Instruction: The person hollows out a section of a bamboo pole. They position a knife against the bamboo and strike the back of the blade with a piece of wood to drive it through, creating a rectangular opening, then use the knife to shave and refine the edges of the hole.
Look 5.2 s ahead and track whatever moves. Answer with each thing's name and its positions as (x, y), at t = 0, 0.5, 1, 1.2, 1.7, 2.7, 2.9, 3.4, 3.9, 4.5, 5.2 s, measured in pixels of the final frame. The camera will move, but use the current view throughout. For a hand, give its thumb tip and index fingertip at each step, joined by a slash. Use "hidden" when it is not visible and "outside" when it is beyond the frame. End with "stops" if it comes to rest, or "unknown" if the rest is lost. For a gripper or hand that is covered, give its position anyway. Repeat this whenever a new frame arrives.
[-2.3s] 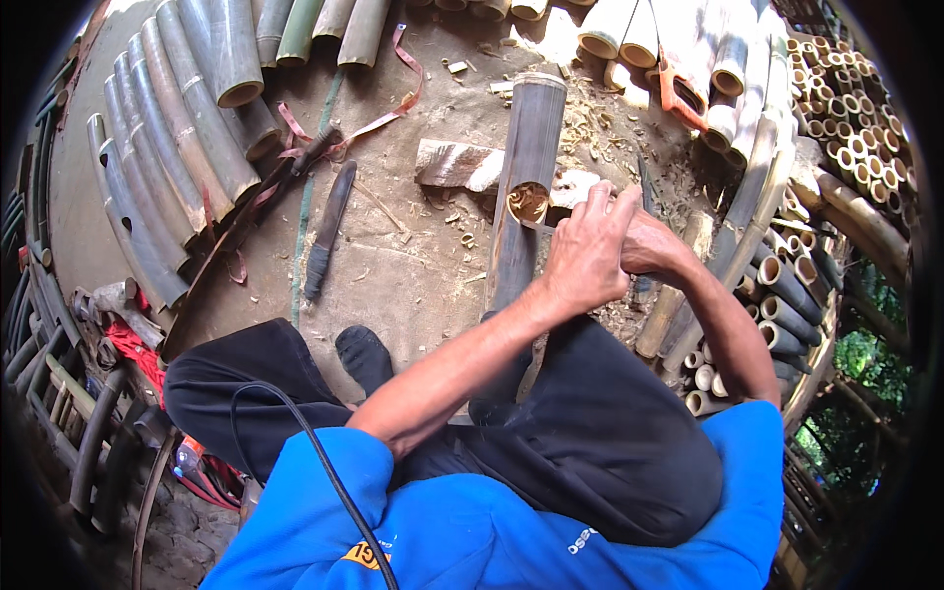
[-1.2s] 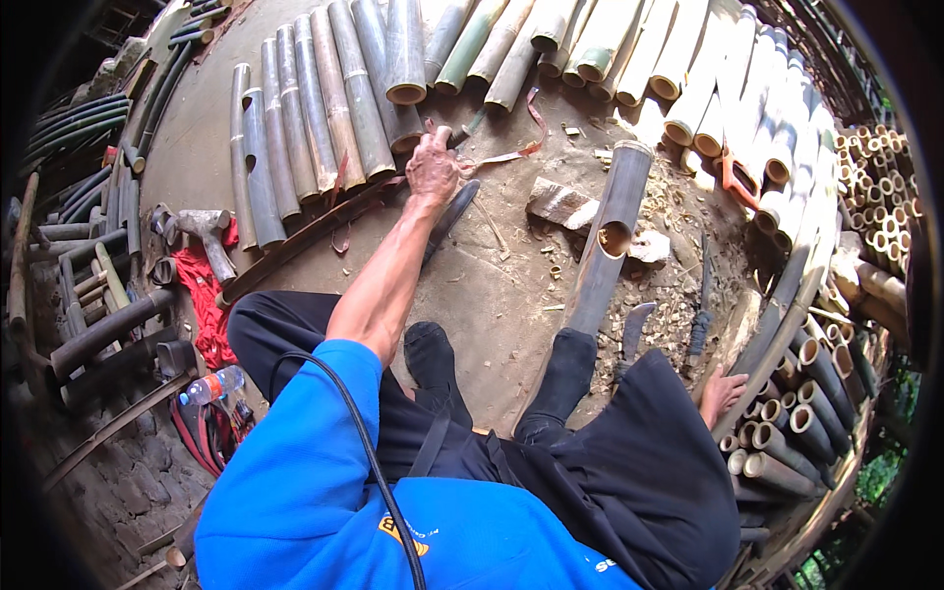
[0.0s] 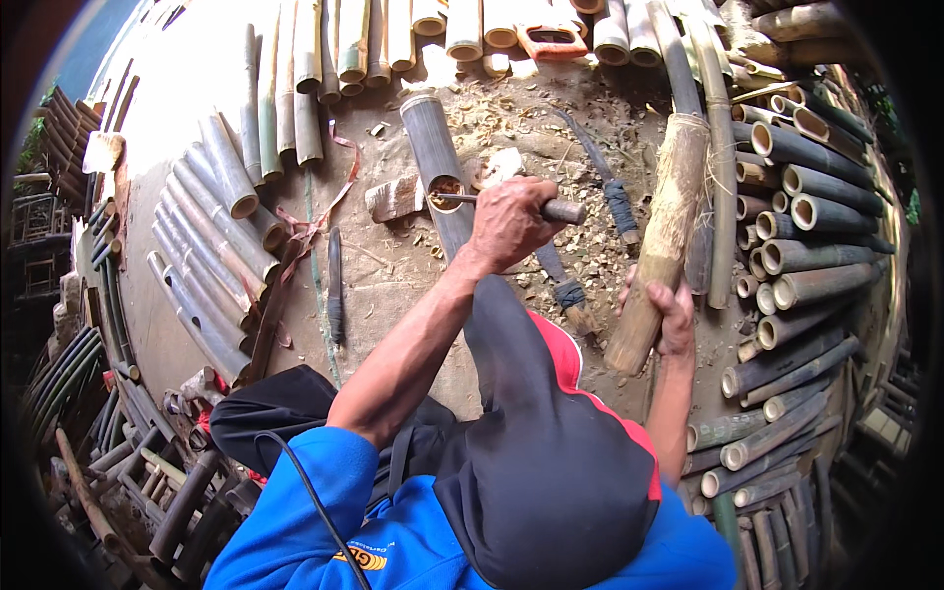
chisel with dark handle: (512, 205) (510, 199) (505, 196) (483, 208) (470, 109) (498, 142) (461, 171) (355, 207) (375, 223) (384, 221) (378, 232)
frayed wooden club: (659, 243) (682, 234) (773, 231) (552, 173) (675, 180) (576, 121) (567, 153) (435, 98) (269, 220) (333, 158) (404, 116)
left hand: (565, 214)/(541, 209) (554, 200)/(537, 197) (540, 195)/(527, 189) (533, 187)/(519, 185) (538, 123)/(520, 135) (538, 161)/(520, 168) (497, 165)/(490, 152) (339, 177)/(367, 176) (392, 182)/(396, 172) (382, 190)/(378, 182) (399, 192)/(407, 184)
right hand: (649, 284)/(646, 254) (657, 296)/(680, 241) (658, 276)/(714, 212) (553, 266)/(605, 181) (649, 235)/(703, 181) (563, 190)/(615, 92) (567, 237)/(600, 122) (472, 194)/(422, 49) (330, 218)/(229, 210) (422, 190)/(327, 125) (454, 198)/(380, 83)

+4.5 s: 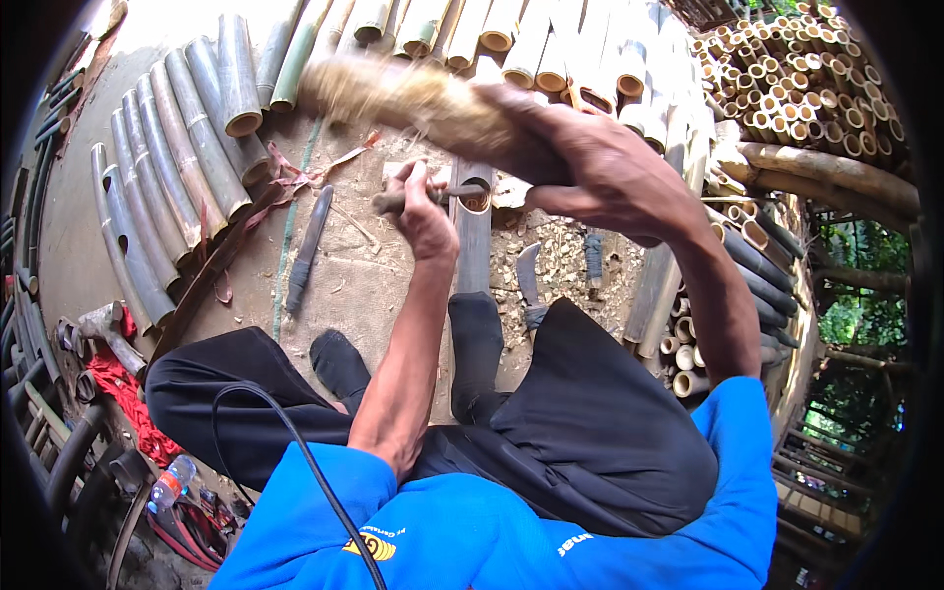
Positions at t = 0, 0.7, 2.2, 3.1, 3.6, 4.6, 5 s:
chisel with dark handle: (423, 198) (435, 205) (410, 170) (553, 204) (546, 221) (406, 240) (406, 240)
frayed wooden club: (450, 115) (545, 119) (601, 127) (553, 137) (661, 263) (595, 218) (595, 218)
long dark bamboo pole: (647, 292) (647, 292) (647, 292) (647, 292) (647, 292) (647, 292) (676, 199)
left hand: (410, 166)/(402, 157) (438, 175)/(448, 171) (383, 127)/(400, 145) (555, 208)/(560, 196) (556, 230)/(544, 218) (454, 172)/(480, 169) (540, 230)/(536, 233)
right hand: (536, 188)/(483, 85) (562, 206)/(560, 87) (595, 184)/(618, 80) (595, 227)/(606, 134) (604, 311)/(661, 273) (502, 234)/(515, 192) (637, 247)/(665, 246)

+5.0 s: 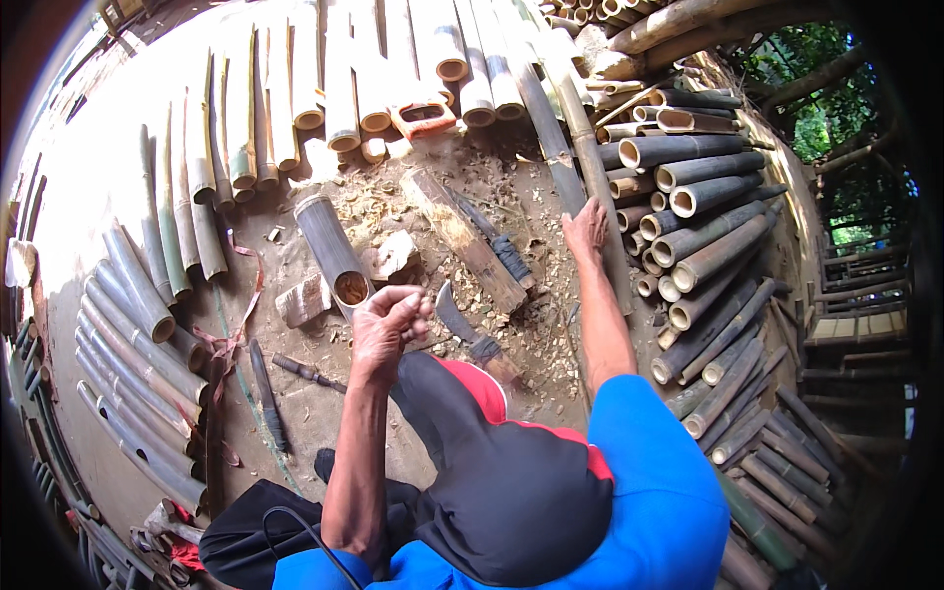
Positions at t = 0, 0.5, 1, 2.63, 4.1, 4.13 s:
frayed wooden club: (463, 240) (463, 240) (447, 225) (507, 235) hidden hidden
long dark bamboo pole: (555, 147) (448, 205) (230, 305) (304, 176) (289, 170) (285, 177)
left hand: (408, 290)/(414, 289) (445, 240)/(442, 153) (303, 269)/(272, 241) (361, 240)/(333, 180) (347, 224)/(332, 201) (350, 223)/(339, 202)
right hand: (554, 212)/(582, 193) (565, 227)/(554, 180) (467, 270)/(484, 238) (521, 391)/(553, 241) unknown

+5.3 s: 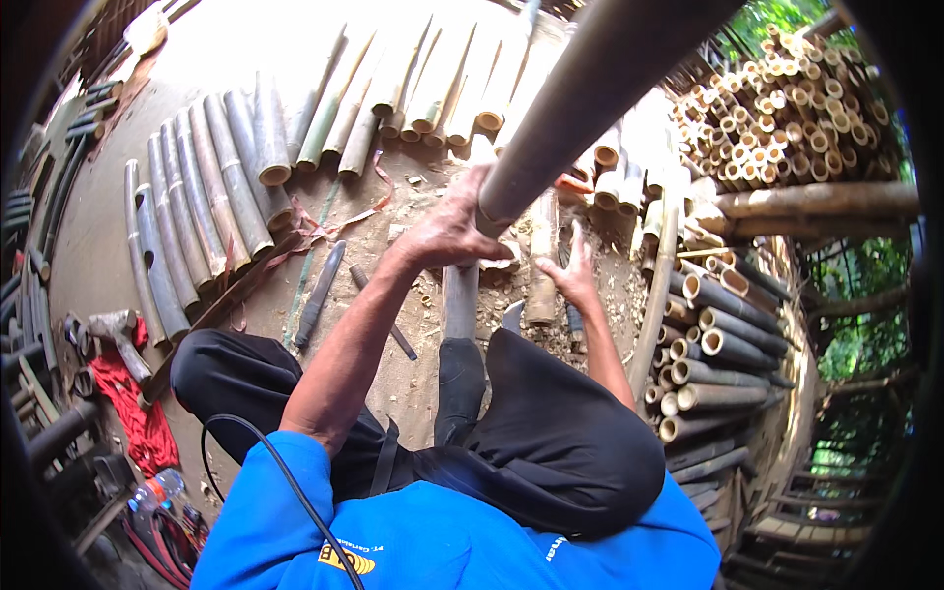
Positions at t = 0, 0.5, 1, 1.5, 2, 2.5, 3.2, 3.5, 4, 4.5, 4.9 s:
bamboo section with carved hole: (460, 295) (460, 295) (460, 295) (460, 295) (460, 295) (455, 317) (455, 281) (457, 298) stops
long dark bamboo pole: (509, 192) (584, 259) (565, 225) (653, 241) (607, 319) (618, 309) stops
left hand: (503, 255)/(497, 176) (509, 268)/(507, 238) (523, 260)/(511, 233) (509, 255)/(497, 211) (424, 283)/(416, 277) (469, 306)/(428, 286) (446, 280)/(473, 274) (434, 269)/(433, 240) (459, 332)/(449, 317) stops
right hand: (530, 271)/(568, 224) (514, 245)/(532, 213) (530, 232)/(556, 188) (629, 259)/(649, 246) (602, 346)/(621, 337) (623, 443)/(628, 425) (600, 420)/(601, 414) (574, 368)/(578, 366) (441, 302)/(454, 290) stops

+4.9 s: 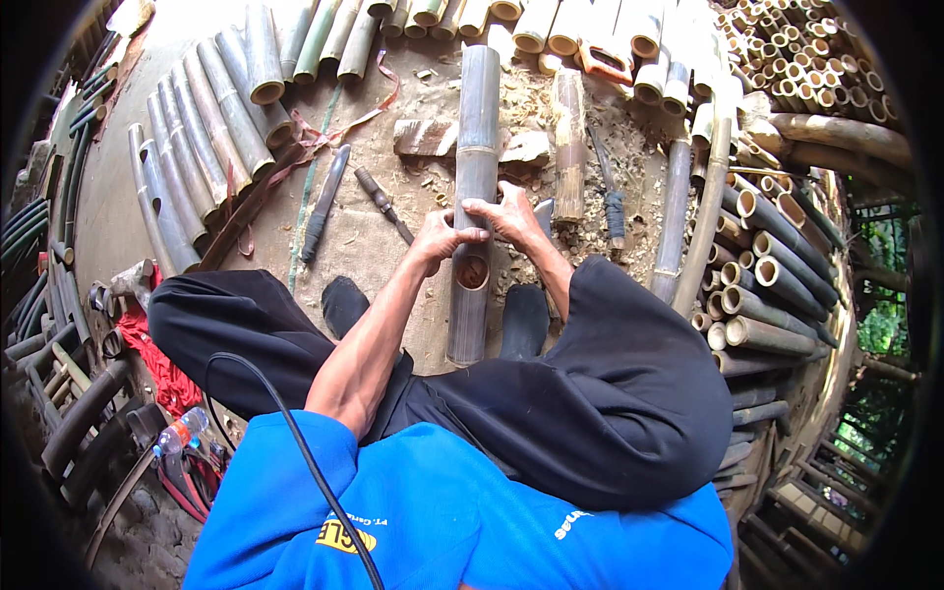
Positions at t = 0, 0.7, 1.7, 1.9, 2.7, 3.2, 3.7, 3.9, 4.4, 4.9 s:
bamboo section with carved hole: (475, 199) (475, 203) (474, 179) stops
frayed wooden club: (569, 145) (569, 145) (568, 143) (567, 144) (595, 160) (601, 144) (604, 165) (598, 169) (603, 147) (636, 75)
long straight knife with wrapped handle: (325, 204) (325, 204) (316, 204) (308, 187) (437, 102) outside (465, 71) (441, 95) (437, 99) (425, 105)
left hand: (487, 237)/(479, 225) (488, 235)/(470, 222) (325, 233)/(304, 221) (320, 215)/(306, 211) (439, 125)/(405, 135) (444, 4)/(448, 30) (445, 99)/(416, 107) (428, 120)/(400, 127) (427, 125)/(397, 126) (416, 131)/(394, 130)
right hand: (467, 205)/(483, 194) (482, 216)/(508, 190) (560, 179)/(589, 171) (561, 176)/(583, 169) (580, 201)/(585, 188) (575, 166)/(587, 158) (578, 205)/(587, 186) (581, 219)/(591, 193) (586, 195)/(600, 170) (604, 113)/(633, 54)

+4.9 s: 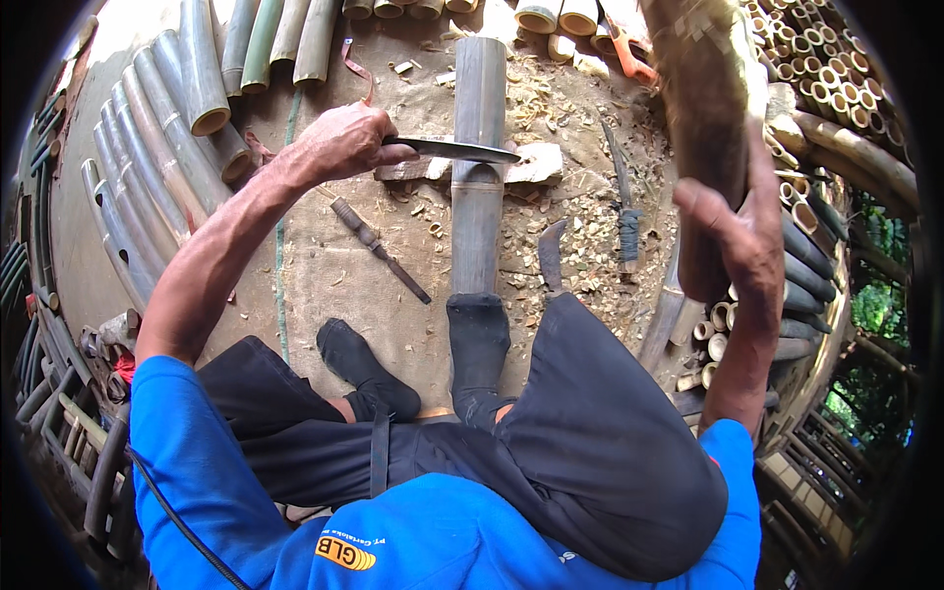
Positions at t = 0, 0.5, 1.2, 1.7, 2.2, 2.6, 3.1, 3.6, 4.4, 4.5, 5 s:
frayed wooden club: (708, 125) (812, 65) (533, 84) (532, 99) (667, 130) (654, 170) (632, 157) (523, 330) (516, 343) (543, 222) (528, 243)
long straight knife with wrapped handle: (425, 147) (439, 145) (427, 150) (432, 153) (444, 130) (426, 215) (425, 222) (430, 217) (427, 209) (427, 207) (437, 204)
left hand: (413, 153)/(385, 149) (420, 156)/(391, 147) (424, 164)/(386, 156) (421, 167)/(381, 170) (411, 140)/(389, 129) (394, 224)/(385, 203) (396, 238)/(387, 216) (387, 219)/(385, 213) (385, 207)/(386, 204) stops
right hand: (667, 188)/(716, 106) (746, 39)/(765, 16) (585, 156)/(595, 104) (572, 170)/(596, 102) (652, 179)/(648, 158) (633, 222)/(637, 199) (610, 216)/(621, 196) (582, 243)/(579, 214) (576, 238)/(571, 223) (588, 207)/(584, 193) (585, 218)/(582, 201)

